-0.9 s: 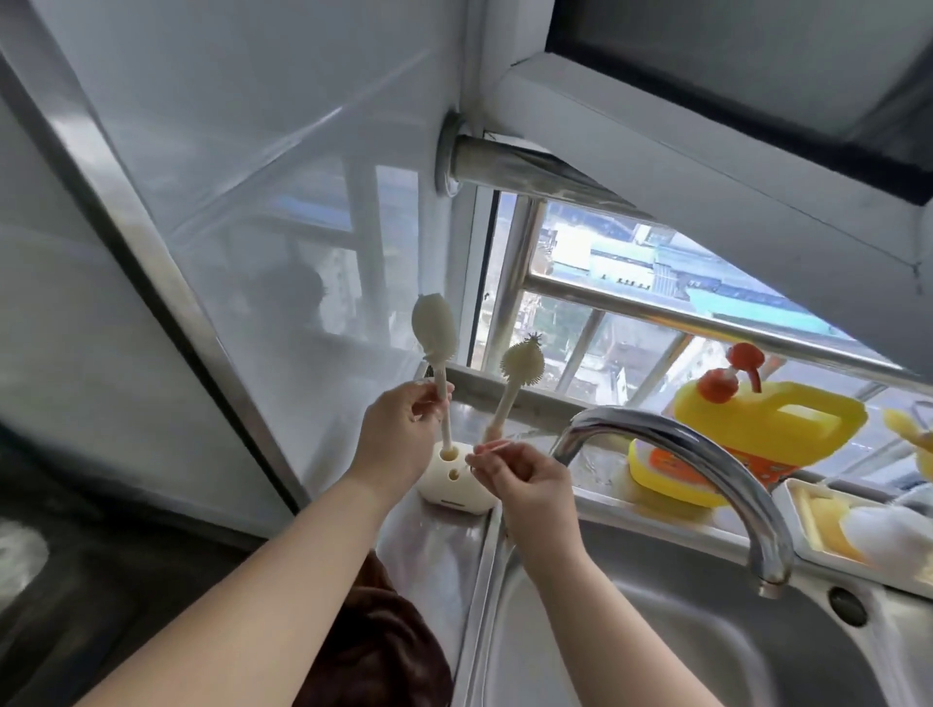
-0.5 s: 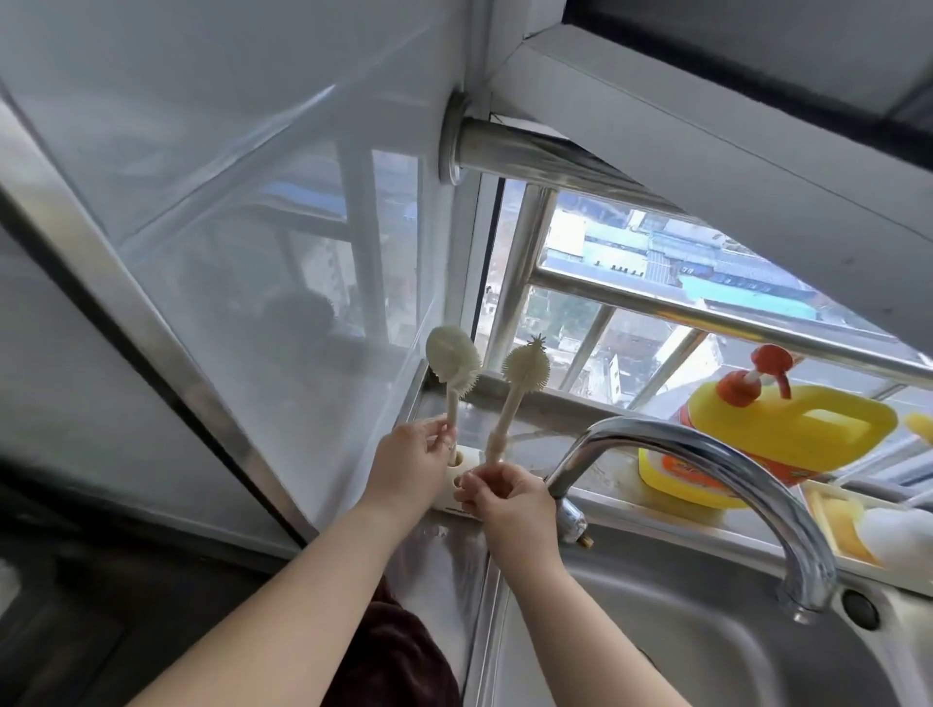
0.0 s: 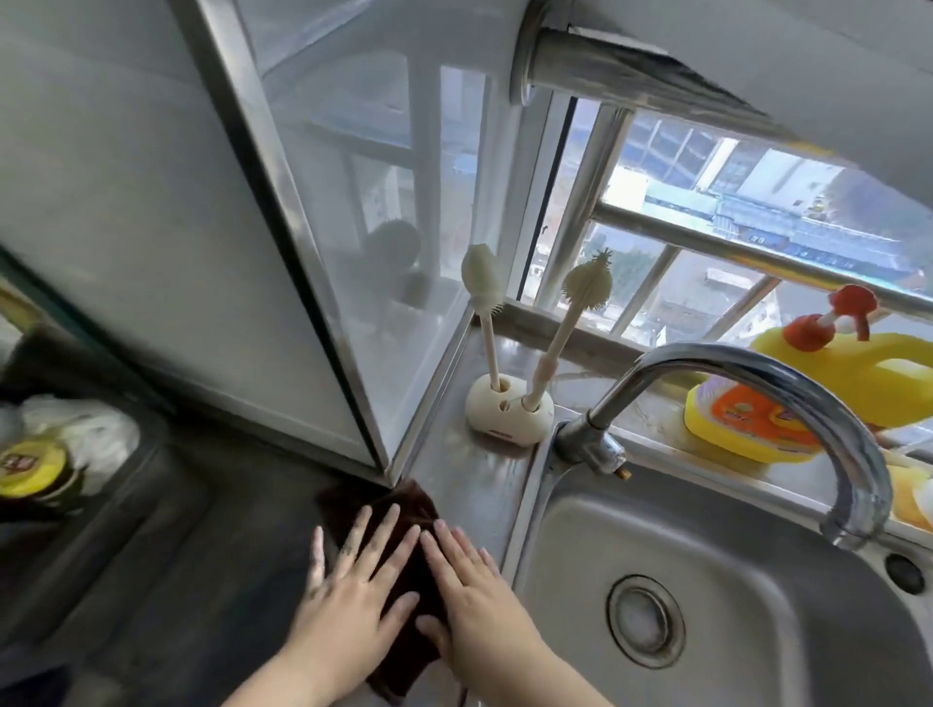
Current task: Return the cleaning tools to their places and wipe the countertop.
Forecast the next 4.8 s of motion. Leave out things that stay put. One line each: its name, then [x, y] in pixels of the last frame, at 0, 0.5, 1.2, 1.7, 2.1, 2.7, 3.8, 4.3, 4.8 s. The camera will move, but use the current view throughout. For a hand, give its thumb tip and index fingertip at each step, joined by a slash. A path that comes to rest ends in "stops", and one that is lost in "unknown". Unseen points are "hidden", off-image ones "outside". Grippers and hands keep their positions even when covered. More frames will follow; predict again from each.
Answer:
dark brown cleaning cloth: [399, 583] [389, 588] [404, 620] outside outside outside outside outside [453, 583]
left hand: [416, 581]/[412, 520] [410, 575]/[398, 526] [407, 608]/[392, 573] outside/[792, 677] outside outside outside outside outside/[437, 612]
right hand: [420, 601]/[432, 517] [408, 601]/[418, 539] [416, 637]/[398, 579] outside/[793, 654] outside outside outside outside [463, 651]/[442, 639]

